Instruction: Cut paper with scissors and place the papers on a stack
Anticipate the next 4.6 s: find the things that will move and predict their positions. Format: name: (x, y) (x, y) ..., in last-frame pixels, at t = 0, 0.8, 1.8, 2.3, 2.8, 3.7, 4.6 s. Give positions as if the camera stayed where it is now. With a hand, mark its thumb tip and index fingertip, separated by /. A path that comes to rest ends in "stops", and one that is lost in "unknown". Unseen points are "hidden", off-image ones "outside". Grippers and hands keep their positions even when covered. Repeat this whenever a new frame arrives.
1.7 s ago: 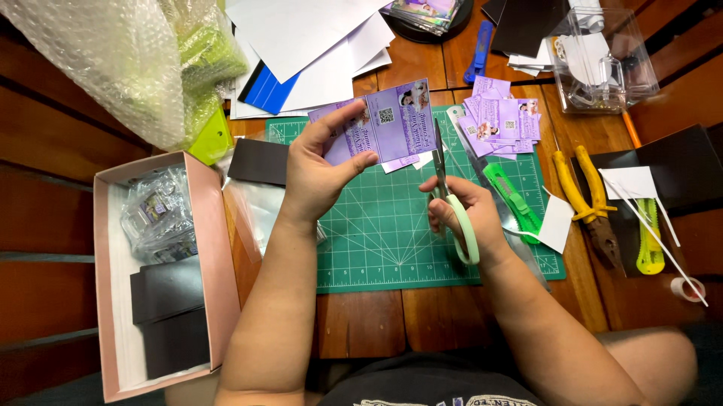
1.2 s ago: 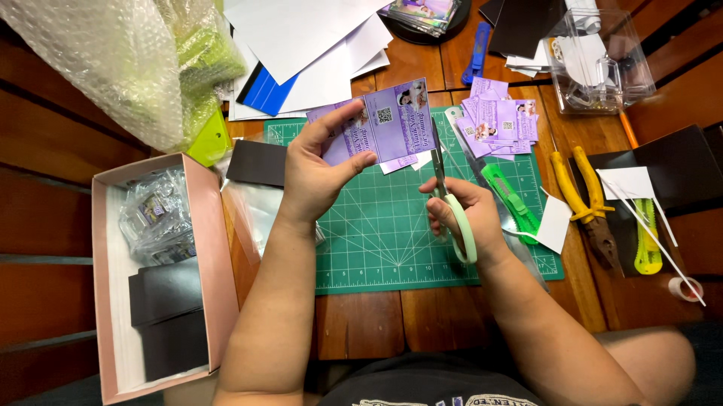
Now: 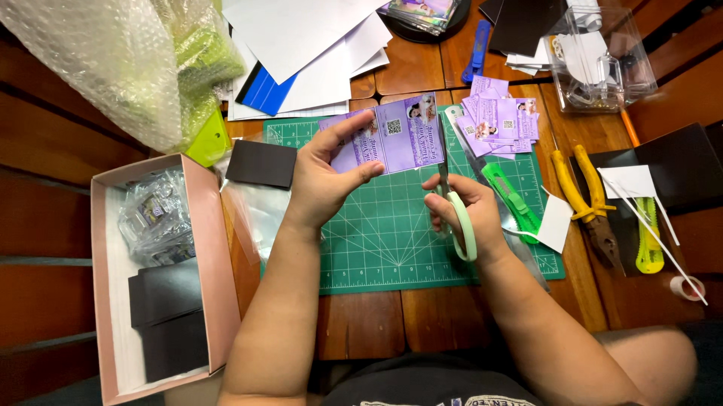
scissors with pale green handles: (448, 195) (450, 191) (451, 190) (455, 188) (454, 187) (465, 174) (471, 183)
purple printed card strip: (382, 139) (388, 144) (389, 147) (394, 152) (394, 152) (342, 156) (339, 172)
left hand: (388, 169)/(366, 113) (390, 175)/(369, 118) (392, 178)/(372, 120) (398, 184)/(378, 126) (398, 185)/(378, 128) (339, 175)/(330, 143) (443, 165)/(436, 151)
right hand: (426, 198)/(427, 188) (425, 194)/(427, 183) (428, 194)/(431, 185) (431, 192)/(433, 179) (429, 191)/(431, 178) (477, 163)/(430, 171) (500, 166)/(437, 184)

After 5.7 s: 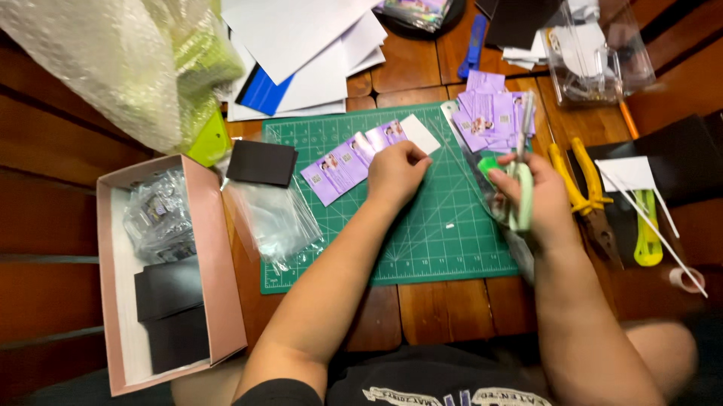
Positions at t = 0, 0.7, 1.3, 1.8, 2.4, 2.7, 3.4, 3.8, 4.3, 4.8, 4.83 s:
scissors with pale green handles: (520, 169) (431, 142) (444, 149) (488, 212) (475, 203) (483, 191) (468, 144) (475, 140) (470, 146) (427, 204) (425, 203)
purple printed card strip: (338, 170) (338, 170) (338, 170) (338, 170) (345, 169) (343, 168) (405, 132) (410, 131) (411, 126) (375, 102) (376, 103)
green utility knife: (491, 170) (491, 170) (505, 195) (499, 205) stops
left hand: (428, 161)/(425, 158) (403, 161)/(405, 153) (405, 162)/(405, 158) (400, 162)/(402, 153) (339, 185)/(319, 149) (329, 175)/(327, 149) (385, 162)/(371, 127) (399, 161)/(392, 118) (402, 157)/(398, 115) (383, 133)/(360, 94) (383, 133)/(360, 95)
right hand: (494, 170)/(494, 164) (417, 159)/(444, 137) (440, 160)/(441, 140) (487, 235)/(481, 204) (453, 215)/(463, 186) (453, 196)/(463, 173) (432, 147)/(456, 131) (438, 146)/(464, 128) (440, 147)/(456, 134) (407, 211)/(410, 196) (405, 210)/(408, 196)

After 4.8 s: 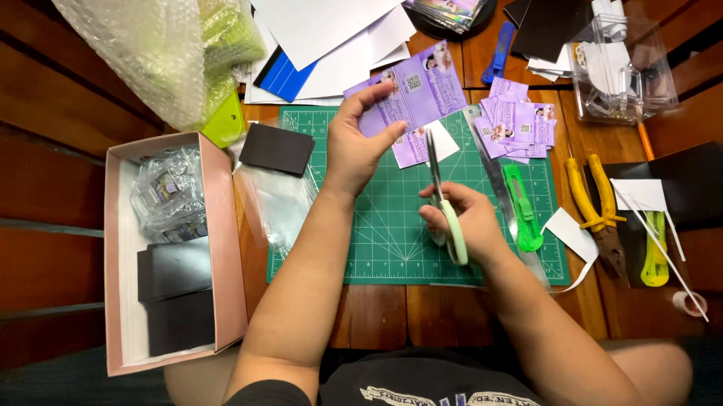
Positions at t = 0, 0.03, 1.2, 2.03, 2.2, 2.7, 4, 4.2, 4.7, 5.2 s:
scissors with pale green handles: (443, 203) (441, 202) (441, 189) (440, 187) (441, 187) (442, 187) (444, 185) (444, 185) (443, 185) (450, 182)
purple printed card strip: (406, 95) (407, 96) (423, 105) (424, 104) (425, 104) (428, 103) (434, 116) (435, 117) (435, 117) (442, 128)
left hand: (409, 127)/(390, 85) (410, 127)/(390, 86) (423, 136)/(413, 95) (423, 136)/(414, 95) (424, 136)/(415, 95) (426, 137)/(416, 94) (433, 148)/(422, 102) (433, 149)/(423, 103) (434, 150)/(424, 103) (440, 160)/(430, 111)
right hand: (422, 208)/(425, 194) (420, 207)/(423, 193) (420, 191)/(416, 180) (420, 192)/(418, 179) (421, 192)/(418, 178) (423, 192)/(422, 180) (421, 189)/(424, 181) (421, 189)/(424, 183) (420, 190)/(424, 183) (426, 187)/(427, 178)

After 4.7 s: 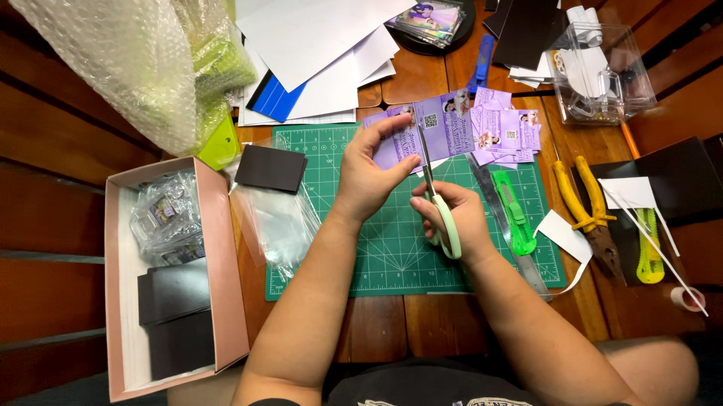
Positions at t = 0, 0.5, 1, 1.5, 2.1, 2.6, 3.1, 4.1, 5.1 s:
scissors with pale green handles: (434, 195) (440, 192) (440, 191) (442, 189) (443, 191) (445, 204) (472, 233) (430, 187) (432, 189)
purple printed card strip: (419, 131) (426, 141) (426, 140) (408, 152) (410, 154) (413, 169) (381, 152) (383, 113) (382, 117)
purple card with white back: hidden hidden hidden (457, 140) (458, 142) (426, 152) stops
left hand: (420, 162)/(407, 119) (427, 172)/(414, 126) (428, 171)/(414, 125) (432, 175)/(420, 129) (434, 177)/(421, 129) (434, 191)/(425, 145) (401, 168)/(390, 133) (408, 138)/(395, 87) (409, 139)/(393, 90)
right hand: (412, 202)/(415, 194) (417, 199)/(418, 189) (417, 198)/(420, 190) (421, 198)/(422, 189) (422, 197)/(422, 189) (425, 208)/(425, 205) (468, 227)/(443, 233) (412, 192)/(408, 180) (413, 197)/(408, 181)

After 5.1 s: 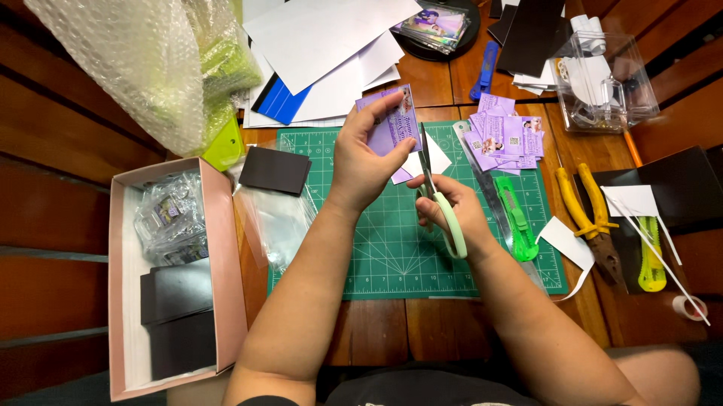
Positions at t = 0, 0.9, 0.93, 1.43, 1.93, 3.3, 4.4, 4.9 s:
purple printed card strip: (387, 121) (389, 122) (389, 121) (389, 121) (387, 122) (389, 124) (397, 134) (399, 135)
left hand: (413, 144)/(399, 95) (414, 145)/(400, 96) (414, 145)/(399, 97) (414, 145)/(399, 97) (413, 146)/(398, 97) (415, 147)/(399, 99) (425, 156)/(407, 109) (427, 159)/(409, 110)

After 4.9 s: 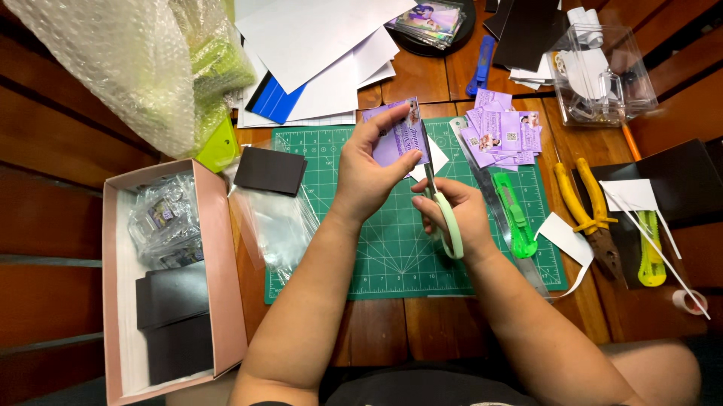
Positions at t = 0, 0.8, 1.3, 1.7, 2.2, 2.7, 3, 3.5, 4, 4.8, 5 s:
scissors with pale green handles: (436, 194) (440, 192) (441, 191) (444, 189) (446, 189) (445, 189) (444, 189) (443, 188) (464, 202) (509, 245) (526, 249)
purple printed card strip: (394, 133) (404, 142) (404, 143) (408, 147) (409, 148) (409, 149) (409, 148) (408, 147) (385, 150) (369, 165) (369, 165)
left hand: (423, 157)/(404, 107) (428, 163)/(413, 114) (430, 166)/(415, 117) (434, 172)/(418, 121) (434, 172)/(418, 120) (435, 172)/(419, 120) (435, 173)/(419, 121) (434, 172)/(418, 120) (405, 167)/(394, 123) (468, 182)/(460, 166) (508, 200)/(508, 197)
right hand: (414, 199)/(415, 190) (417, 198)/(418, 186) (419, 196)/(420, 185) (422, 197)/(423, 182) (423, 197)/(424, 183) (422, 195)/(424, 182) (422, 196)/(423, 183) (420, 195)/(423, 182) (441, 204)/(441, 201) (514, 238)/(490, 237) (532, 240)/(505, 240)

